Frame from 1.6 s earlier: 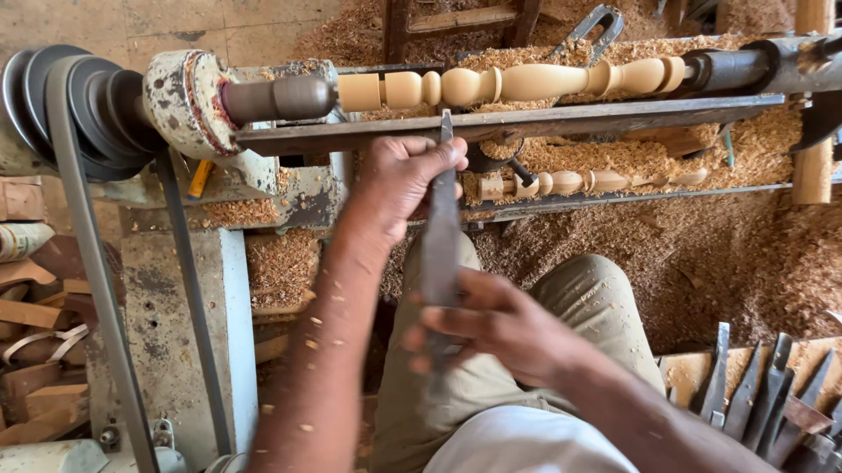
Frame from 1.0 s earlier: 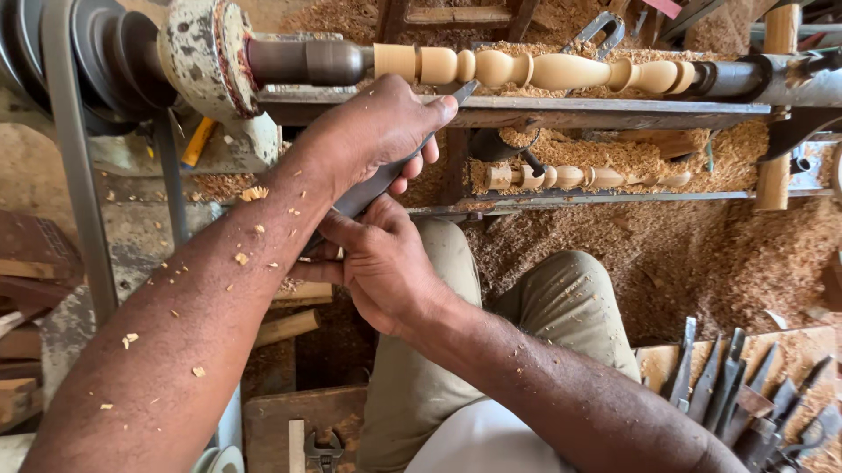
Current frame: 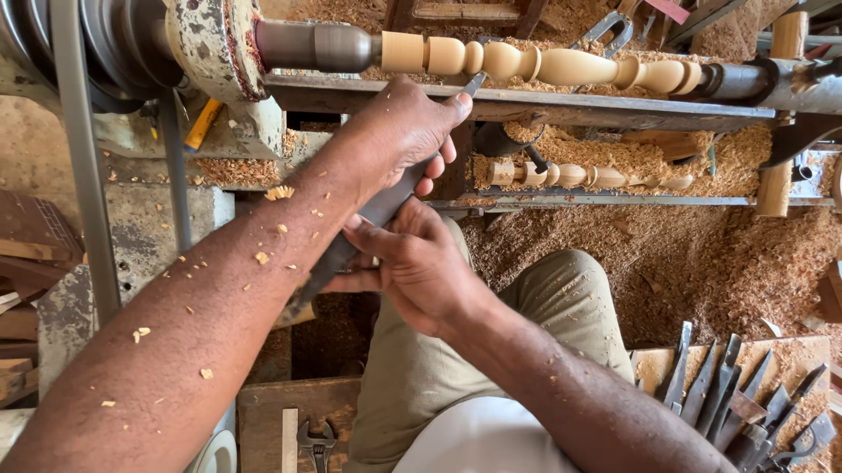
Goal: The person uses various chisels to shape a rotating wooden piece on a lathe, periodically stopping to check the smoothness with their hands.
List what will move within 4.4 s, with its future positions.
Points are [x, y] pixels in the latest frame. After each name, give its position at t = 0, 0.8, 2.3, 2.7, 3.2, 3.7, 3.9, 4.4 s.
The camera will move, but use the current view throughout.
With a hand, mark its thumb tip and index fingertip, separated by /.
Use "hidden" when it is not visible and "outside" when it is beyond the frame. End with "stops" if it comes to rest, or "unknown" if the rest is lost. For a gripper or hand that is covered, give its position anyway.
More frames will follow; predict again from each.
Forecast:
wide flat chisel with pointed tip: [379, 208] [509, 207] [480, 223] [473, 219] [470, 215] [531, 200] [557, 188] [554, 178]
left hand: [468, 97]/[452, 148] [474, 88]/[491, 98] [479, 85]/[500, 101] [476, 84]/[498, 103] [473, 83]/[493, 100] [492, 97]/[511, 111] [495, 91]/[511, 109] [484, 88]/[492, 109]
right hand: [354, 219]/[333, 219] [511, 236]/[506, 162] [470, 227]/[486, 153] [463, 226]/[482, 146] [456, 216]/[482, 134] [537, 253]/[551, 175] [562, 228]/[574, 162] [562, 215]/[568, 148]

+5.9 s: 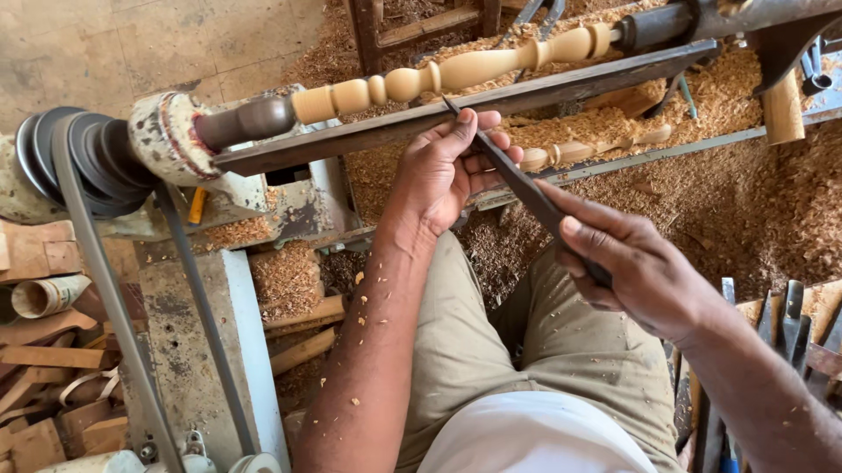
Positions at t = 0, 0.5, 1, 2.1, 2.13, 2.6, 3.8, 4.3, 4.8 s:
wide flat chisel with pointed tip: [539, 204] [552, 162] [539, 156] [540, 159] [540, 159] [545, 134] [535, 174] [519, 198] [537, 209]
left hand: [465, 112]/[492, 119] [453, 96]/[487, 113] [445, 97]/[480, 114] [445, 100]/[479, 116] [445, 100]/[478, 116] [455, 96]/[476, 122] [466, 104]/[473, 123] [462, 111]/[468, 137] [501, 113]/[516, 130]
right hand: [565, 229]/[537, 186] [585, 162]/[543, 146] [578, 158]/[542, 145] [575, 160]/[543, 146] [577, 161]/[544, 147] [588, 161]/[565, 116] [552, 200]/[547, 156] [531, 229]/[537, 184] [551, 267]/[545, 222]

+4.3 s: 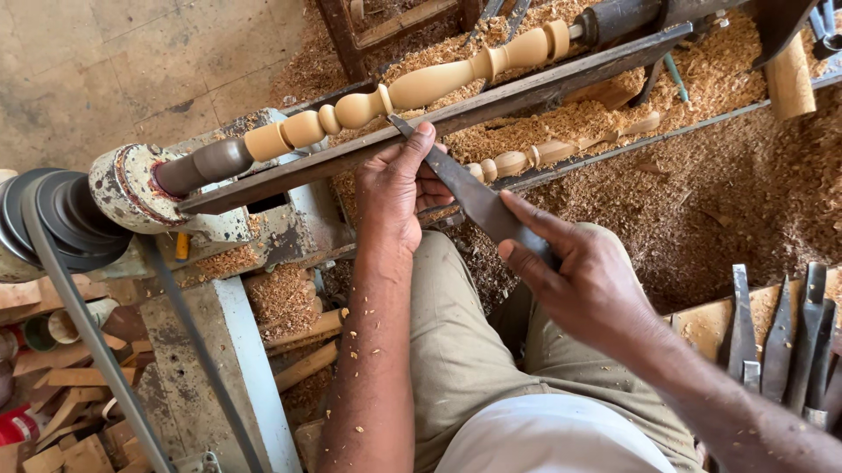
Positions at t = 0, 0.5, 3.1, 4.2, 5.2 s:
wide flat chisel with pointed tip: [492, 214] [510, 226] hidden [716, 399] [716, 399]
long flat steel chisel with narrow tip: [741, 335] [741, 335] [726, 401] [677, 302] [654, 248]
left hand: [424, 128]/[438, 150] [458, 130]/[483, 142] [393, 80]/[364, 85] [632, 189]/[650, 192] [494, 78]/[521, 82]
right hand: [503, 250]/[511, 197] [532, 285]/[527, 233] [720, 271]/[728, 266] [710, 368]/[721, 327] [650, 256]/[622, 194]

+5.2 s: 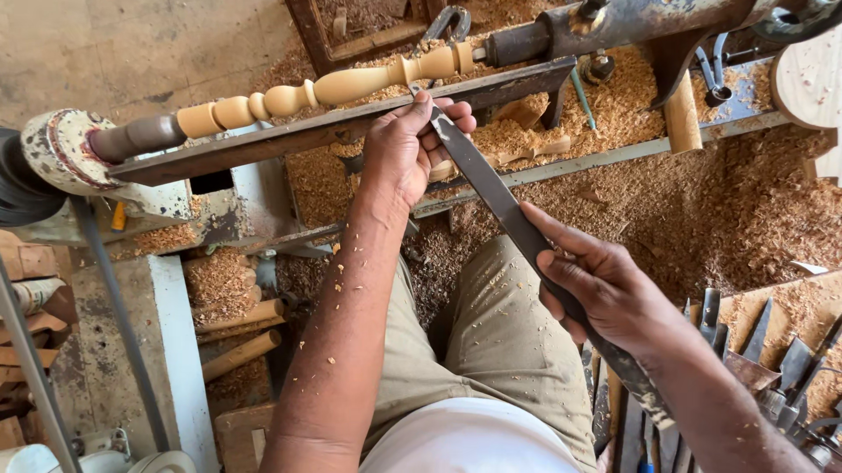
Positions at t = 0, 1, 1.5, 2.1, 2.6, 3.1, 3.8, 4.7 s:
long flat steel chisel with narrow tip: [533, 243] [536, 230] [532, 235] [495, 261] [486, 268] [540, 242] [551, 232] [509, 250]
right hand: [538, 256]/[525, 203] [550, 246]/[533, 202] [545, 251]/[525, 200] [498, 281]/[495, 224] [487, 290]/[490, 233] [547, 257]/[533, 206] [560, 241]/[538, 192] [522, 280]/[519, 225]

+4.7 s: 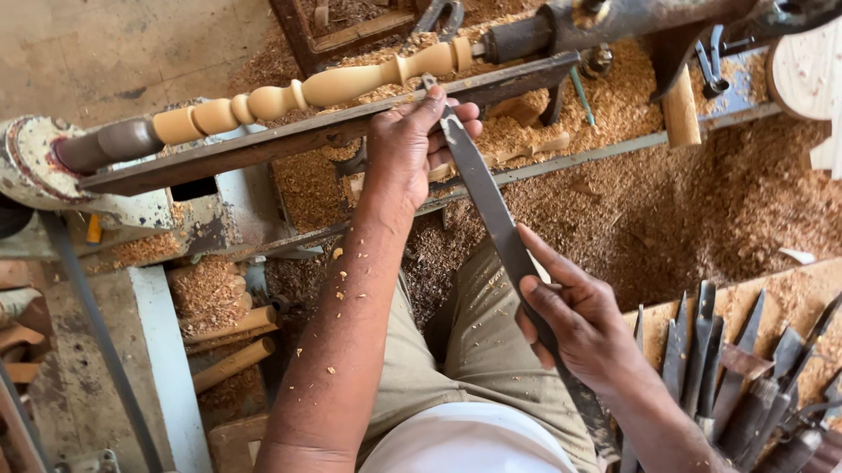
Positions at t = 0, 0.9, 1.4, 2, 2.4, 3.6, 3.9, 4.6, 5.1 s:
long flat steel chisel with narrow tip: [513, 256] [553, 211] [556, 224] [560, 211] [571, 192] [446, 283] [446, 281] [496, 258] [511, 242]
left hand: [435, 91]/[452, 100] [417, 93]/[440, 106] [428, 90]/[450, 103] [423, 86]/[450, 101] [417, 84]/[446, 98] [417, 84]/[439, 98] [422, 82]/[440, 97] [410, 78]/[434, 91] [402, 81]/[431, 87]
right hand: [528, 289]/[523, 230] [582, 233]/[552, 185] [579, 244]/[554, 197] [590, 236]/[561, 191] [608, 214]/[569, 175] [413, 307]/[443, 240] [410, 308]/[440, 240] [472, 289]/[481, 221] [499, 273]/[503, 206]

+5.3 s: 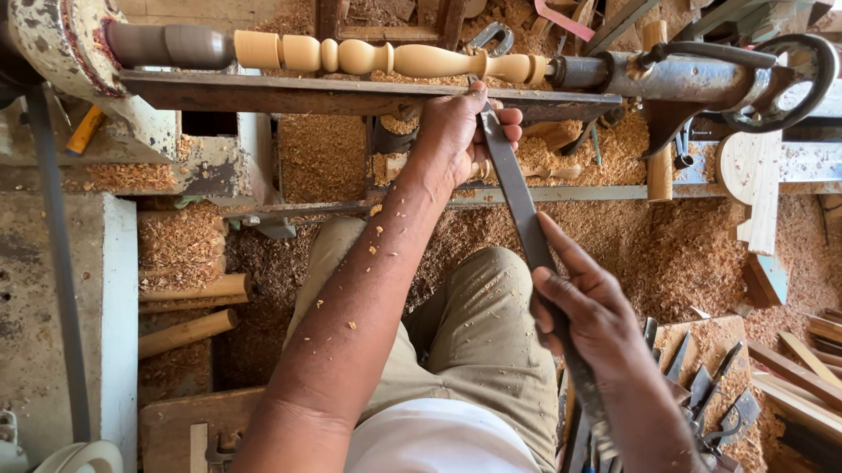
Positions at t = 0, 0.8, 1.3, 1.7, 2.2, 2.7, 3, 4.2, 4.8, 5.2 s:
long flat steel chisel with narrow tip: [537, 252] [514, 260] [555, 244] [559, 255] [556, 253] [567, 249] [568, 250] [538, 252] stops
left hand: [480, 85]/[497, 103] [482, 86]/[495, 104] [474, 95]/[495, 112] [496, 103]/[516, 122] [482, 94]/[499, 109] stops
right hand: [544, 276]/[543, 224] [516, 281]/[526, 223] [564, 276]/[554, 215] [571, 293]/[559, 231] [571, 274]/[561, 218] [587, 267]/[566, 210] [584, 268]/[565, 210] [551, 277]/[546, 228] [540, 282]/[539, 233] [545, 280]/[544, 232]

